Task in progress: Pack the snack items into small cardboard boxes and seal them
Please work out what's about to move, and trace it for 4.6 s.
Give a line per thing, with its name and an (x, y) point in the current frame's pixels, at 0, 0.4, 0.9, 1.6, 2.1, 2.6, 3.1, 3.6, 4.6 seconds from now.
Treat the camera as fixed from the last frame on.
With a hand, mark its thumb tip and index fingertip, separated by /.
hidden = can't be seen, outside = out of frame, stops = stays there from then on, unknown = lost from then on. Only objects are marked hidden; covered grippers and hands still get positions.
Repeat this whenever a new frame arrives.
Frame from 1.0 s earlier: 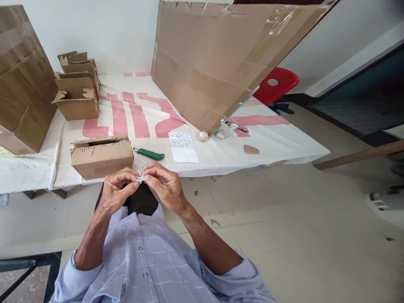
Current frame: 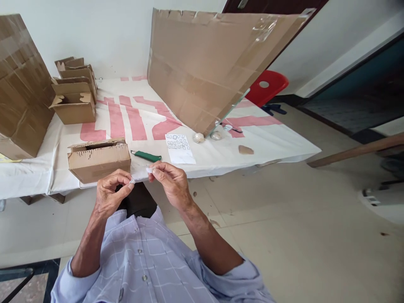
small white label: (149, 170) (156, 166) (183, 158) (173, 149) stops
small white label: (133, 181) (137, 179) (151, 177) (156, 178) (156, 177) (152, 179) (153, 180) (155, 178) (155, 171)
left hand: (134, 183)/(131, 190) (140, 180)/(136, 187) (152, 178)/(147, 184) (158, 178)/(154, 185) (157, 178)/(153, 184) (150, 186)/(152, 184) (152, 189)/(153, 186) (153, 186)/(154, 184) (158, 178)/(155, 175)
right hand: (152, 170)/(150, 174) (158, 165)/(155, 170) (181, 158)/(179, 162) (175, 149)/(171, 153) (172, 153)/(171, 156) (155, 169)/(152, 178) (151, 185)/(151, 185) (154, 178)/(157, 183) (152, 171)/(155, 174)

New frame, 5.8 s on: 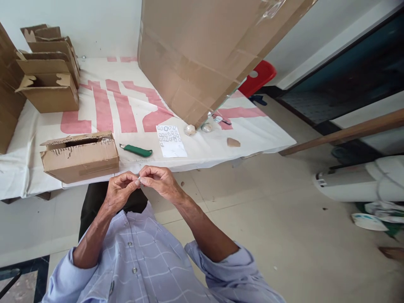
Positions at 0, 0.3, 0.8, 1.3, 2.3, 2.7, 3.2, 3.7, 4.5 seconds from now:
small white label: (139, 178) (140, 179) (141, 178) (140, 177) (165, 150) (166, 145) stops
right hand: (137, 180)/(141, 184) (139, 181)/(144, 182) (140, 179)/(145, 178) (140, 181)/(140, 183) (164, 150)/(165, 154) (166, 145)/(167, 148) (168, 143)/(169, 146) (166, 142)/(166, 145) (165, 143)/(165, 142)

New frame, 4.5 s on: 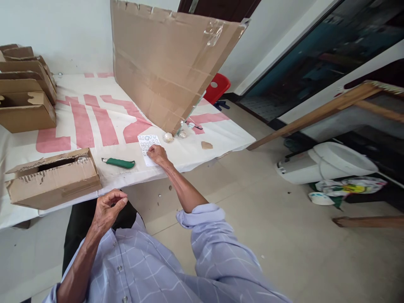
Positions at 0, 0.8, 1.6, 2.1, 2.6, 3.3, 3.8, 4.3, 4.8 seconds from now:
small cardboard box with torn flaps: (54, 180) (54, 180) (65, 190) (73, 193) (74, 194) (73, 195) (71, 197) (74, 195) (74, 196)
left hand: (129, 199)/(127, 200) (85, 197)/(86, 198) (31, 189)/(30, 182) (41, 196)/(38, 181) (47, 200)/(43, 187) (46, 204)/(47, 190) (47, 203)/(48, 191) (49, 202)/(48, 190) (50, 204)/(50, 191)
right hand: (148, 154)/(147, 153) (120, 163)/(119, 158) (102, 178)/(95, 170) (111, 180)/(104, 168) (108, 185)/(105, 169) (104, 193)/(101, 175) (91, 206)/(84, 201) (91, 199)/(88, 180) (96, 200)/(90, 177)

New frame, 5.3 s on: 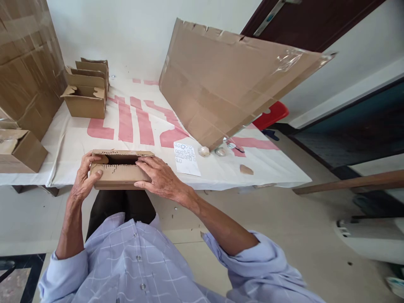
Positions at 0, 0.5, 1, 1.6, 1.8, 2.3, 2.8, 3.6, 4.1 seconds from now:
left hand: (101, 172)/(101, 162) (111, 184)/(103, 162) (112, 183)/(102, 163) (109, 183)/(102, 163) (108, 181)/(102, 163) (111, 182)/(102, 163) stops
right hand: (135, 182)/(131, 165) (136, 179)/(135, 165) (138, 178)/(140, 181) (135, 193)/(130, 183) (135, 193)/(132, 183) (137, 184)/(137, 178) (148, 174)/(152, 177) (138, 178)/(138, 179) (137, 179)/(136, 179)

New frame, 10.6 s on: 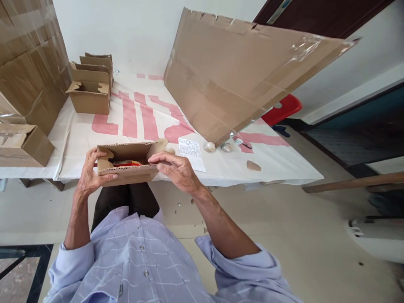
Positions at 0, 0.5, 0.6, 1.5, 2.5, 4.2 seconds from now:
small cardboard box with torn flaps: (128, 163) (129, 164) (129, 164) (141, 163) (134, 172) (141, 154)
red snack packet: (128, 164) (129, 165) (130, 166) (148, 165) (133, 173) (136, 114)
left hand: (118, 176)/(107, 157) (116, 177)/(106, 156) (117, 177)/(107, 156) (129, 184)/(117, 147) (114, 184)/(108, 158) (123, 134)/(120, 108)
right hand: (154, 166)/(149, 165) (153, 169)/(152, 169) (151, 175)/(149, 172) (166, 169)/(166, 170) (144, 173)/(143, 170) (153, 101)/(162, 110)

